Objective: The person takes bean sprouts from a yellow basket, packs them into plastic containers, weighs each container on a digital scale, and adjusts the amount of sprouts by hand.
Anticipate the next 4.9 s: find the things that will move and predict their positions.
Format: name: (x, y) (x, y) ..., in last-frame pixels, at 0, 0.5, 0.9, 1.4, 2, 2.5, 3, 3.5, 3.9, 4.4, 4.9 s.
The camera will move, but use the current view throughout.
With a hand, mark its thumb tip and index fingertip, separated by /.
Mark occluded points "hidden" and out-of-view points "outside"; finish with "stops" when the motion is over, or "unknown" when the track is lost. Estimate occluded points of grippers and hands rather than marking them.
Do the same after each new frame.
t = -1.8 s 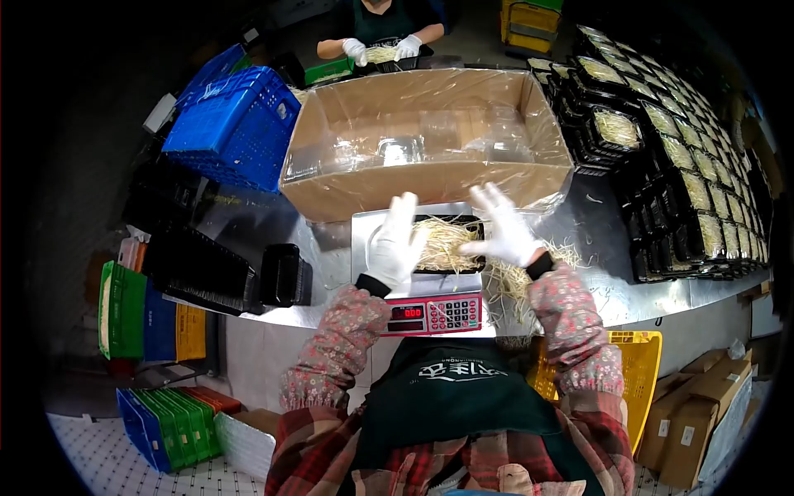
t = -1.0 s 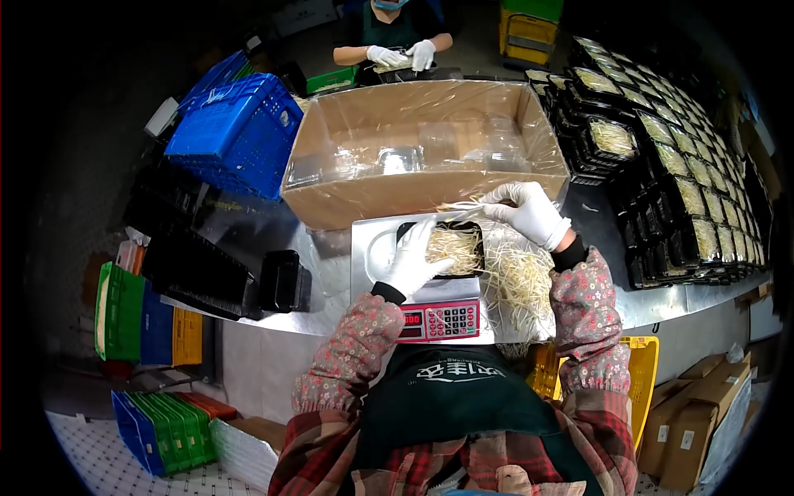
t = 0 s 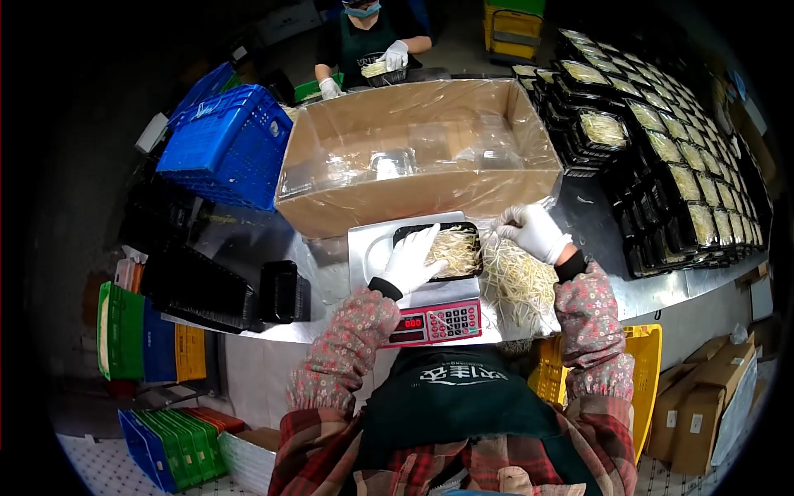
black tray of bean sprouts: (439, 252) (438, 253) (437, 247) (386, 273) (428, 245) stops
small pile of loose bean sprouts: (520, 274) (520, 274) (520, 274) (520, 274) (520, 274) (564, 249) (570, 246) (554, 252) (566, 249) (530, 253) (517, 263)
left hand: (442, 263)/(437, 228) (410, 259)/(399, 225) (442, 251)/(444, 232) (389, 272)/(391, 252) (442, 240)/(440, 207) (517, 284)/(531, 246) (525, 284)/(531, 266) (523, 276)/(524, 246) (509, 267)/(516, 260) (526, 300)/(524, 288) (503, 337)/(504, 325)
right hand: (497, 232)/(497, 227) (459, 240)/(453, 227) (437, 243)/(448, 233) (451, 223)/(453, 200) (569, 241)/(587, 224) (541, 284)/(548, 258) (550, 257)/(553, 252) (539, 286)/(548, 258) (582, 244)/(581, 237) (534, 261)/(546, 233) (535, 249)/(541, 241)

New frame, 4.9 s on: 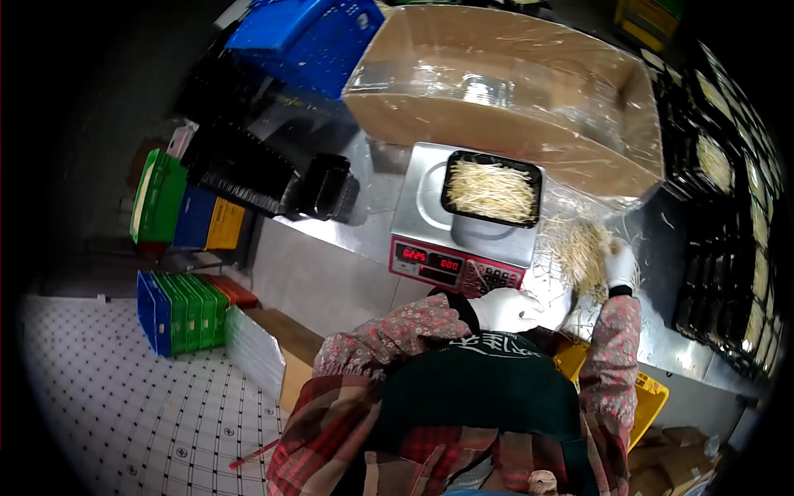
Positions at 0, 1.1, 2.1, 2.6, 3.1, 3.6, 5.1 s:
small pile of loose bean sprouts: (579, 250) (597, 255) stops
left hand: (532, 324)/(539, 312) (469, 184)/(474, 156) (494, 201)/(497, 161) (497, 215)/(507, 157) (494, 179)/(502, 162) (449, 177)/(455, 158) (458, 197)/(463, 182)
right hand: (602, 244)/(610, 239) (504, 203)/(498, 162) (530, 170)/(532, 153) (553, 177)/(557, 156) (511, 185)/(514, 162) (485, 188)/(491, 169) (501, 196)/(504, 185)

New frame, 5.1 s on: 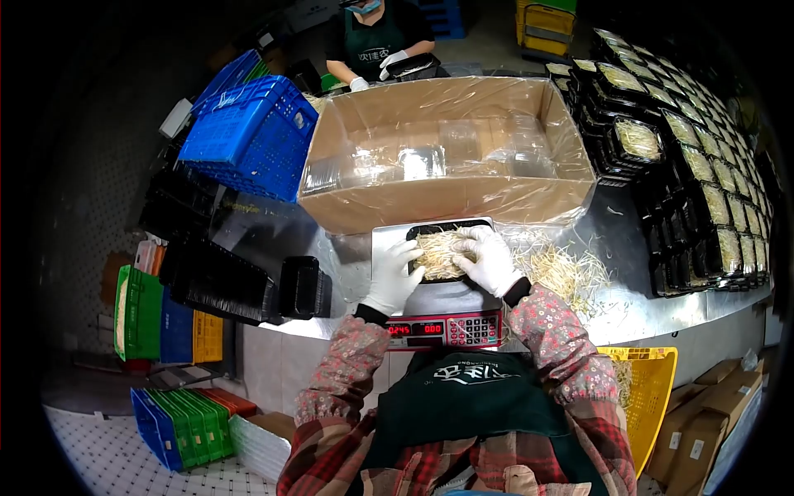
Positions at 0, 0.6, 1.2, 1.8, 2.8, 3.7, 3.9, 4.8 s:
black tray of bean sprouts: (448, 252) (451, 244) (456, 240) (446, 250) (452, 254) (458, 256) (495, 275) (644, 112)
clear plastic lid: hidden hidden (525, 135) (550, 129) (452, 253) (458, 255) (495, 273) (644, 110)
left hand: (422, 269)/(423, 255) (459, 245)/(455, 235) (418, 252)/(410, 231) (342, 269)/(340, 256) (415, 235)/(416, 230) (421, 282)/(419, 281) (443, 276)/(436, 270) (466, 243)/(470, 235)
right hand: (458, 256)/(459, 245) (446, 235)/(455, 224) (518, 165)/(521, 134) (557, 110)/(553, 101) (479, 225)/(479, 225) (495, 276)/(506, 275) (535, 266)/(535, 252) (647, 120)/(668, 130)

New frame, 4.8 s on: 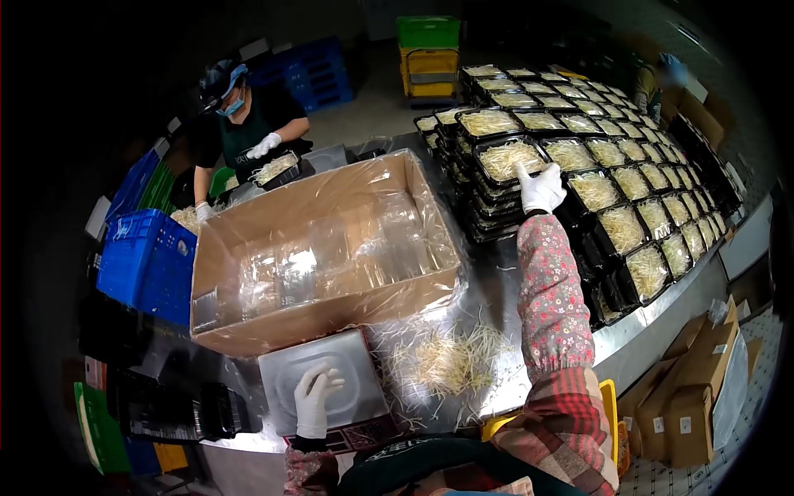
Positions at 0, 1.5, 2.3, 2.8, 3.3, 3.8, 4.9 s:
black tray of bean sprouts: (511, 160) (504, 177) (504, 177) hidden hidden hidden hidden
clear plastic lid: (511, 159) (504, 175) (504, 175) hidden hidden hidden hidden
empty black plastic tray: (223, 412) (217, 409) (202, 379) (465, 343) stops
left hand: (322, 376)/(326, 365) (242, 423)/(237, 420) (208, 400)/(190, 391) (438, 357)/(449, 351) (509, 482)/(531, 477) (500, 486)/(507, 485) (554, 443)/(560, 432)
right hand: (518, 167)/(546, 169) (484, 266)/(487, 241) (349, 426)/(347, 401) (427, 479)/(432, 467) (530, 491)/(546, 487) (532, 479)/(551, 480) (566, 490)/(573, 484)

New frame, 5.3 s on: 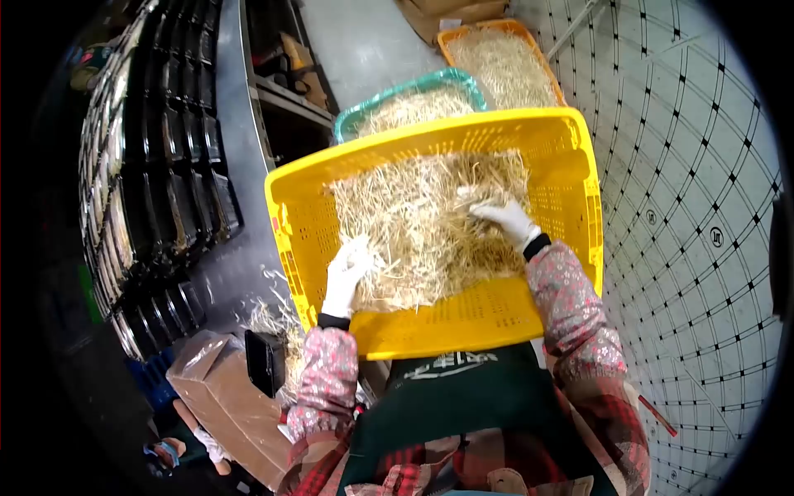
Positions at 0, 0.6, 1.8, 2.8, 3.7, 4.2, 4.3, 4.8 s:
bunch of bean sprouts: (424, 242) (426, 232) (423, 251) (427, 243) (421, 243) (401, 243) (397, 254) (393, 255)
left hand: (371, 256)/(363, 236) (396, 227)/(373, 219) (361, 272)/(351, 264) (359, 266)/(352, 259) (361, 268)/(354, 262) (387, 249)/(386, 252) (376, 258)/(384, 250) (369, 276)/(365, 264)
right hand: (473, 211)/(468, 195) (442, 214)/(452, 206) (490, 253)/(485, 236) (497, 217)/(504, 198) (482, 226)/(476, 211) (398, 276)/(402, 246) (391, 283)/(393, 253) (416, 257)/(411, 237)

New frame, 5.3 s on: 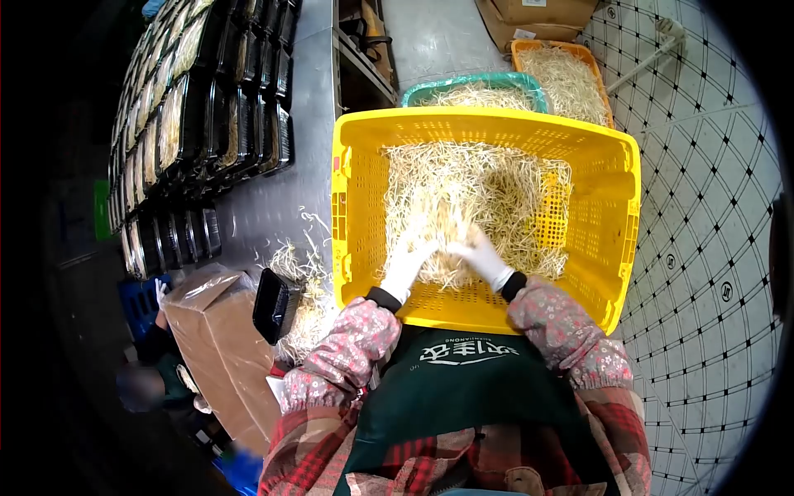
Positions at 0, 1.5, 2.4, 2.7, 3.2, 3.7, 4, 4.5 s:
bunch of bean sprouts: (443, 229) (419, 177) (437, 223) (437, 235) (463, 190) (461, 199) (463, 197) (464, 191)
left hand: (434, 244)/(422, 223) (406, 187)/(388, 168) (431, 246)/(429, 221) (428, 272)/(423, 213) (428, 249)/(444, 213) (445, 238)/(461, 188) (450, 210)/(444, 172) (428, 228)/(455, 196)
right hand: (446, 246)/(451, 230) (432, 162)/(427, 146) (435, 242)/(434, 217) (461, 257)/(443, 214) (486, 195)/(484, 157) (472, 257)/(469, 193) (487, 213)/(480, 174) (472, 191)/(476, 172)

